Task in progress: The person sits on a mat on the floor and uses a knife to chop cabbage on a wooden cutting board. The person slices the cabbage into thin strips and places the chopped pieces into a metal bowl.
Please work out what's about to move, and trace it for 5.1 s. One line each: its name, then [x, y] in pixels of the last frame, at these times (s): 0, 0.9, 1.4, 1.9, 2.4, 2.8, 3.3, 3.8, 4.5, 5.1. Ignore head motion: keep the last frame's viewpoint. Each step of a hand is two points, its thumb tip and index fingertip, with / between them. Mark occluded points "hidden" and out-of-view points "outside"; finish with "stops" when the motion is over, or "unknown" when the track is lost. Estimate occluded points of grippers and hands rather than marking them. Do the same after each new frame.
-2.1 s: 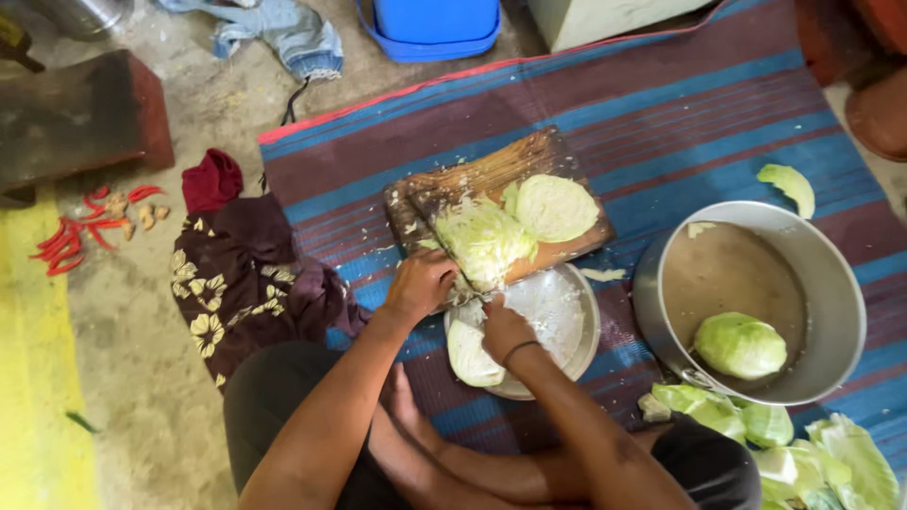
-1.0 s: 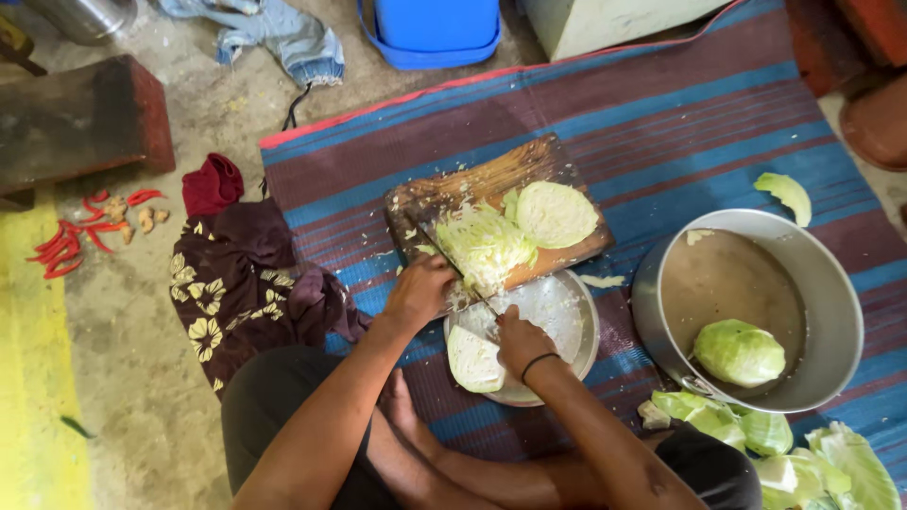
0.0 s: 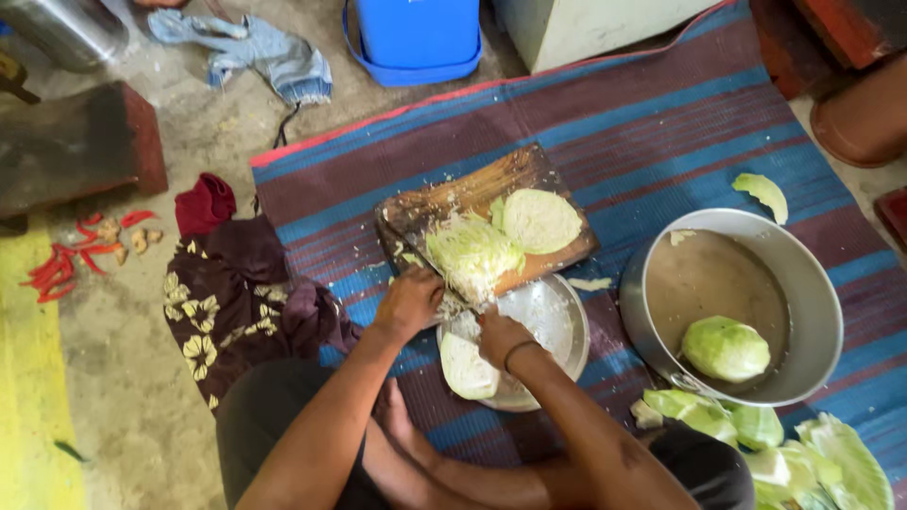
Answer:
long knife with orange handle: [439, 278] [609, 287] [599, 291] [591, 290] [590, 287] [594, 287] [595, 285] [592, 286] [592, 287] [577, 294]
round cabbage half: [540, 221] [567, 220] [575, 178] [590, 185] stops
pile of shredded cabbage: [471, 256] [472, 245] [472, 245] [487, 257] [497, 260] [504, 257] [512, 258] [512, 254] [506, 262] [510, 250]
left hand: [441, 291]/[441, 289] [562, 262]/[562, 214] [566, 206]/[574, 167] [511, 212]/[519, 213] [533, 216]/[526, 211] [570, 169]/[565, 166] [502, 286]/[496, 218] [488, 305]/[504, 229] [478, 287]/[544, 244] [516, 276]/[512, 187]
right hand: [485, 332]/[493, 319] [586, 351]/[591, 358] [588, 353]/[597, 354] [584, 358]/[593, 356] [583, 360]/[596, 351] [585, 356]/[597, 350] [586, 354]/[594, 350] [585, 354]/[594, 353] [584, 355]/[594, 353] [579, 366]/[593, 361]

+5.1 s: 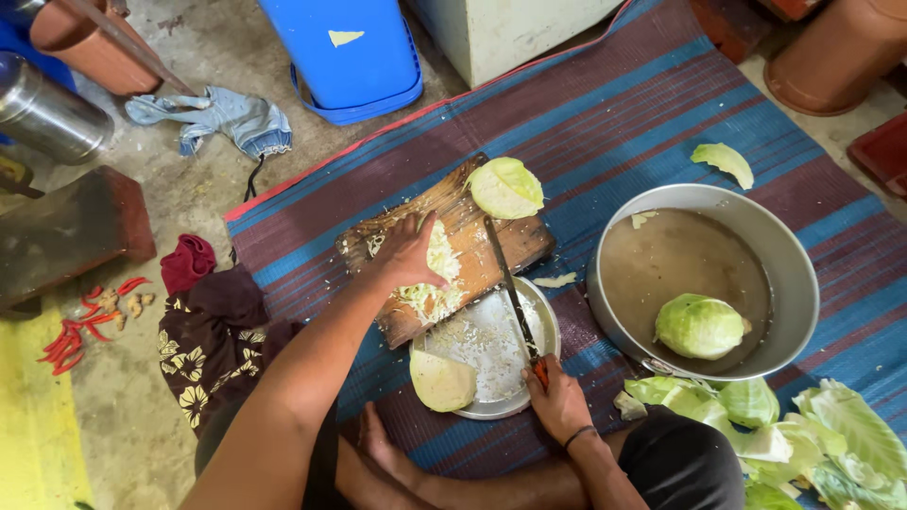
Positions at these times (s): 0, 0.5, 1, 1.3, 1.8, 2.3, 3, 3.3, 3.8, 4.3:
long knife with orange handle: [514, 300] [521, 298] [522, 297] [524, 298] [528, 298] [524, 306] [492, 310] [499, 311] [448, 274] [442, 266]
pile of shredded cabbage: [428, 268] [419, 272] [419, 272] [419, 272] [419, 272] [426, 269] [400, 272] [406, 269] [405, 260] [391, 256]
left hand: [448, 292]/[432, 208] [466, 349]/[467, 327] [467, 344]/[468, 323] [462, 342]/[467, 339] [427, 253]/[431, 244] [437, 280]/[398, 226] [431, 314]/[393, 229] [443, 300]/[419, 239] [421, 244]/[399, 222] [417, 245]/[397, 225]
right hand: [525, 372]/[541, 365] [529, 373]/[542, 367] [529, 372]/[541, 366] [530, 371]/[543, 368] [532, 371]/[545, 370] [525, 374]/[536, 369] [502, 381]/[514, 378] [509, 380]/[520, 378] [454, 337]/[469, 334] [446, 324]/[468, 314]

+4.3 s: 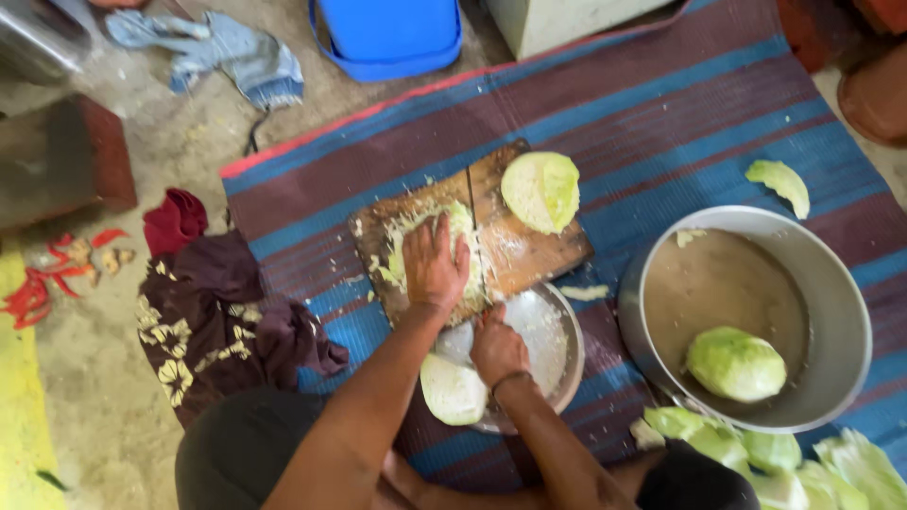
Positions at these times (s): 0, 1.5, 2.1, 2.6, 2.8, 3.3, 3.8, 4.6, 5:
long knife with orange handle: [479, 255] [530, 317] [532, 308] [535, 305] [535, 305] [530, 309] [528, 309] [523, 319] [482, 250]
pile of shredded cabbage: [438, 251] [454, 262] [464, 272] [464, 272] [464, 272] [446, 263] [443, 255] [450, 252] [439, 255]
clump of partly sliced cabbage leaves: hidden [461, 223] [474, 196] [494, 202] [490, 203] [480, 204] stops
left hand: [461, 236]/[441, 210] [456, 240]/[449, 191] [478, 220]/[455, 173] [512, 194]/[472, 182] [500, 193]/[471, 180] [491, 288]/[483, 241] [481, 273]/[456, 225] [469, 282]/[452, 224] [462, 276]/[448, 232]
right hand: [477, 319]/[501, 310] [536, 402]/[556, 385] [537, 394]/[552, 382] [538, 391]/[556, 379] [539, 390]/[554, 385] [537, 392]/[552, 386] [539, 391]/[553, 388] [538, 396]/[554, 386] [509, 309]/[521, 298]

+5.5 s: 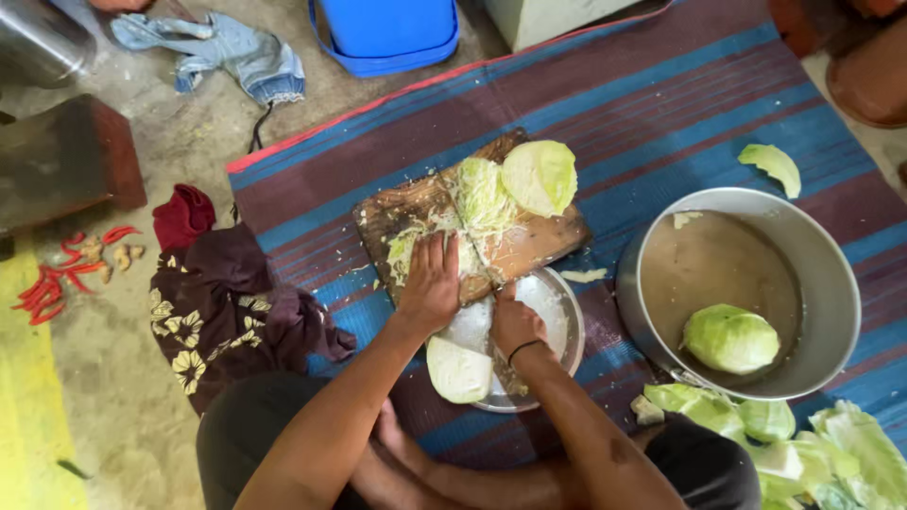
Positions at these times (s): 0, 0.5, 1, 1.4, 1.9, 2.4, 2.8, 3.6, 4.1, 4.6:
long knife with orange handle: [479, 255] [469, 260] [467, 273] [481, 269] [471, 255] [471, 260] [477, 255] [468, 257] stops
pile of shredded cabbage: [437, 252] [433, 266] [437, 278] [436, 275] [436, 260] [429, 272] [431, 259] [447, 274] [446, 278] [444, 270]
left hand: [463, 287]/[452, 244] [459, 286]/[447, 243] [459, 292]/[447, 247] [458, 291]/[447, 247] [457, 295]/[448, 247] [454, 289]/[442, 248] [457, 286]/[443, 242] [453, 295]/[453, 261] stops
right hand: [503, 309]/[514, 286] [488, 331]/[500, 311] [488, 316]/[501, 307] [511, 313]/[520, 296] [497, 316]/[509, 302] [506, 325]/[514, 306] [509, 316]/[523, 305] [485, 304]/[502, 293] [494, 324]/[504, 309] [485, 325]/[500, 313]

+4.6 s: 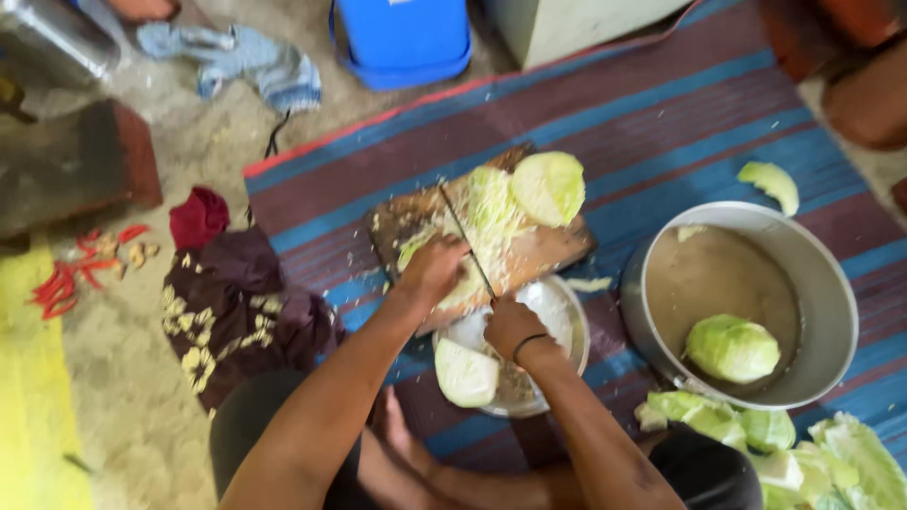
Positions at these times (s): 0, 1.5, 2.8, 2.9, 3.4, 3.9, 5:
left hand: [460, 277]/[464, 258] [454, 254]/[443, 232] [455, 259]/[444, 238] stops
right hand: [491, 319]/[505, 308] [483, 332]/[498, 320] [475, 326]/[492, 322] [475, 322]/[494, 317] [475, 322]/[488, 316] [477, 312]/[495, 304] [484, 327]/[498, 315]

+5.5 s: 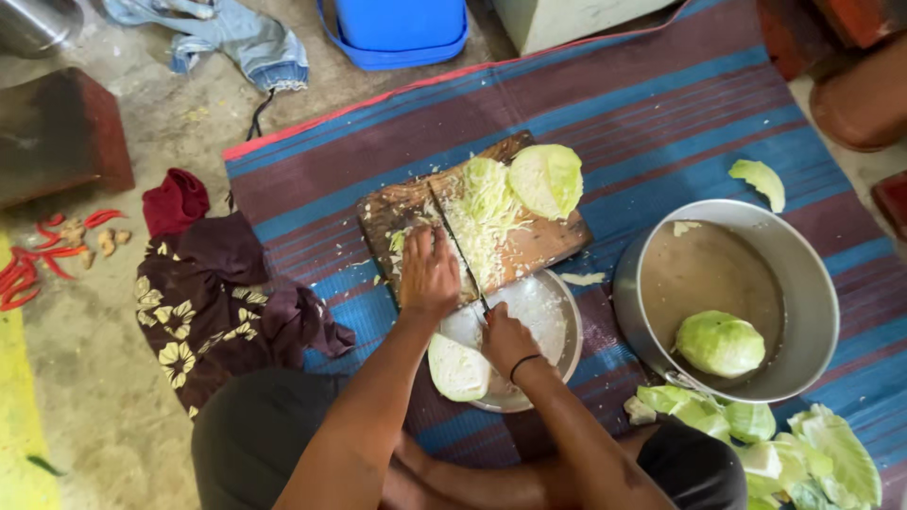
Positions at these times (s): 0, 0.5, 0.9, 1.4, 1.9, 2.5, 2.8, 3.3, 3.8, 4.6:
long knife with orange handle: [463, 261] [455, 248] [455, 259] [456, 264] [462, 242] [460, 246] [465, 246] [475, 243] [464, 249] [464, 249]
left hand: [455, 261]/[439, 232] [454, 255]/[439, 226] [453, 259]/[438, 230] [451, 256]/[433, 226] [450, 256]/[435, 230] [444, 228]/[436, 201] [455, 263]/[445, 218] [477, 284]/[454, 237] [455, 279]/[469, 267] [457, 276]/[465, 263]
right hand: [487, 327]/[499, 318] [482, 307]/[493, 298] [478, 318]/[490, 304] [476, 331]/[488, 317] [485, 299]/[496, 297] [479, 312]/[498, 295] [482, 308]/[498, 292] [500, 296]/[516, 289] [498, 316]/[506, 305] [489, 313]/[497, 299]

